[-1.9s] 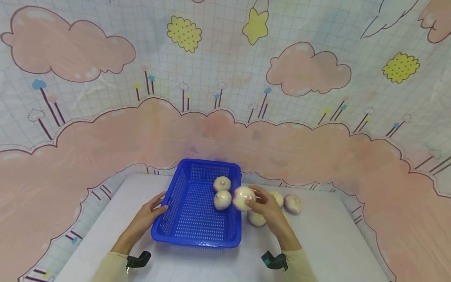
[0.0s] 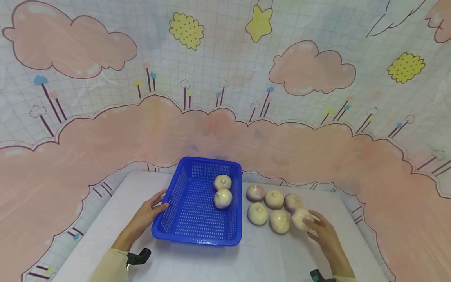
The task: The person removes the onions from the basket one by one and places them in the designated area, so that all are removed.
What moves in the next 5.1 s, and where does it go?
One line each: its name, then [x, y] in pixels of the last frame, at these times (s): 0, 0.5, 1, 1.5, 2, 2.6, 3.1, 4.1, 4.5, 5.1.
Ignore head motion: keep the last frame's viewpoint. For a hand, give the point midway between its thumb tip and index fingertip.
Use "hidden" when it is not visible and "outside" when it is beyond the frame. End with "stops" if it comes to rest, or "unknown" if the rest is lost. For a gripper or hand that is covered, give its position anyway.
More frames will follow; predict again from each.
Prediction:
right hand: [302, 214] [302, 218] [299, 218] [310, 215] [310, 207] [281, 200] [252, 195] [220, 185] [214, 186] [212, 195]

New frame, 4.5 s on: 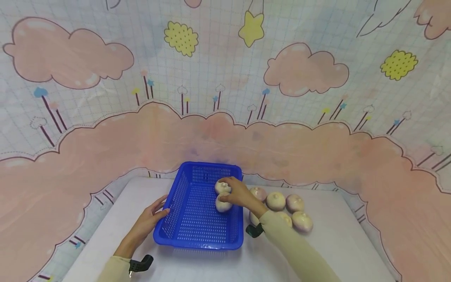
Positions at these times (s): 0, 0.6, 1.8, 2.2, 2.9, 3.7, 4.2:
white and purple onion: [223, 203] [224, 202] [220, 198] [224, 194] [237, 194] [257, 206] [259, 223]
right hand: [215, 190] [213, 199] [214, 197] [218, 195] [232, 195] [253, 208] [255, 226]

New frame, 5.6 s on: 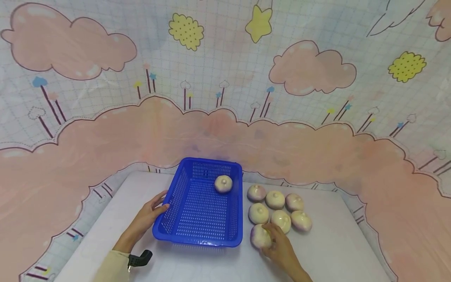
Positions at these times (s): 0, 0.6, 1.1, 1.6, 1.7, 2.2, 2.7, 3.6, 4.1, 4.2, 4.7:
white and purple onion: [223, 184] [223, 184] [223, 184] [223, 184] [223, 184] [223, 184] [223, 184] [221, 184] [216, 187] [214, 189] [212, 191]
right hand: [257, 237] [264, 229] [261, 212] [243, 197] [238, 195] [224, 179] [213, 170] [212, 178] [211, 183] [210, 184] [205, 187]

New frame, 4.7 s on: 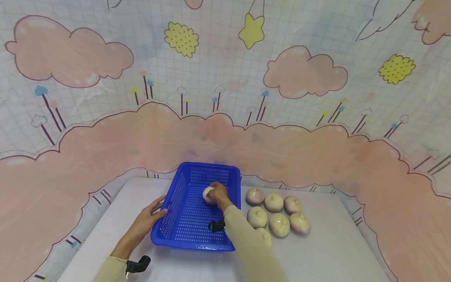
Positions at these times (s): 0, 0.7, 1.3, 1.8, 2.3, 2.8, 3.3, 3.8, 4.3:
white and purple onion: [211, 195] [201, 190] [203, 190] [209, 193] [221, 197] [242, 205] [260, 214] [276, 225] [286, 238]
right hand: [204, 191] [194, 185] [198, 186] [203, 190] [216, 193] [237, 200] [255, 209] [271, 221] [280, 234]

